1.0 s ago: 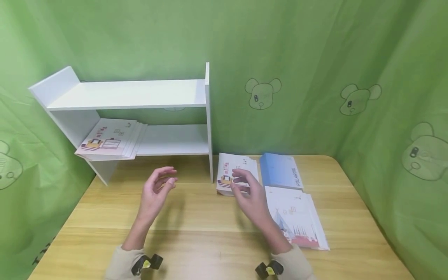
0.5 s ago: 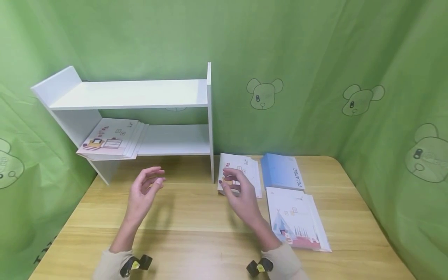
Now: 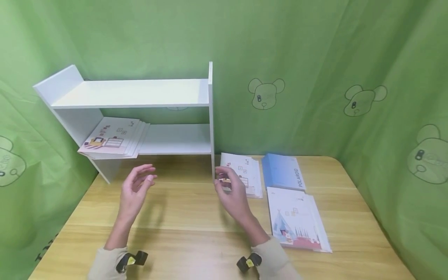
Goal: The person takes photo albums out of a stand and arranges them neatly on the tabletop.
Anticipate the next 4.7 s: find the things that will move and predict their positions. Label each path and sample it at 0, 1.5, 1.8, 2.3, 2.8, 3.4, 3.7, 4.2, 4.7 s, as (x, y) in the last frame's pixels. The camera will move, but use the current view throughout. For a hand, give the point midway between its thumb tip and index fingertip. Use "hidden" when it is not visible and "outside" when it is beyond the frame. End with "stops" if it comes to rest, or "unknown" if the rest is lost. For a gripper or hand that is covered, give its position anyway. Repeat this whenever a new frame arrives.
left hand: (164, 171) (132, 171) (130, 171) (125, 171) (117, 169) (110, 163) (108, 161) (102, 159) (97, 158)
right hand: (226, 175) (198, 173) (194, 172) (185, 170) (175, 169) (166, 164) (164, 161) (160, 160) (156, 158)

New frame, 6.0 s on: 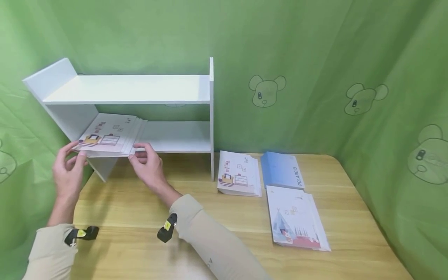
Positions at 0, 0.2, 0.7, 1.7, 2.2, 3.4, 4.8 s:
stack of white photo albums with a room illustration: (111, 135) (111, 134) (111, 136) (111, 137) (110, 140) (108, 150) (109, 161)
left hand: (95, 147) (96, 146) (98, 148) (99, 144) (98, 151) (100, 162) (99, 175)
right hand: (144, 151) (142, 151) (141, 154) (143, 151) (145, 156) (142, 160) (143, 171)

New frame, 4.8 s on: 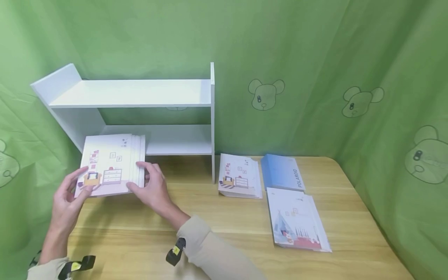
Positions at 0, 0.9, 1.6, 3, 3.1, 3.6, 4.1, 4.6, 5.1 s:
stack of white photo albums with a room illustration: (112, 163) (116, 169) (123, 172) (137, 178) (139, 178) (144, 179) (149, 181) (156, 184) (161, 185)
left hand: (102, 177) (106, 183) (113, 186) (128, 191) (129, 191) (136, 191) (141, 194) (148, 197) (153, 198)
right hand: (145, 173) (150, 179) (156, 183) (169, 188) (170, 188) (176, 190) (180, 193) (188, 195) (193, 196)

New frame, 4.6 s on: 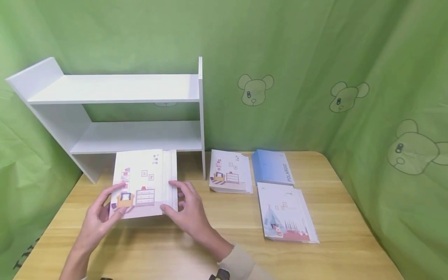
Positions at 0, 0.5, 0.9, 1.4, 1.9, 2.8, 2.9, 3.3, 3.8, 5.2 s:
stack of white photo albums with a room illustration: (144, 183) (150, 184) (155, 187) (163, 188) (170, 189) (178, 191) (179, 191) (184, 192) (194, 193) (210, 203)
left hand: (137, 196) (142, 197) (147, 199) (156, 201) (163, 201) (172, 202) (172, 202) (178, 203) (188, 203) (205, 212)
right hand: (178, 193) (183, 193) (187, 196) (195, 198) (202, 200) (209, 201) (210, 201) (215, 202) (224, 204) (240, 213)

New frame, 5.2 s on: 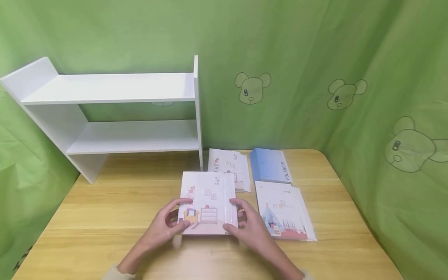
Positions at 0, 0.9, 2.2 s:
stack of white photo albums with a room illustration: (207, 203) (215, 212) (221, 216)
left hand: (203, 211) (210, 218) (217, 221)
right hand: (238, 212) (243, 220) (249, 226)

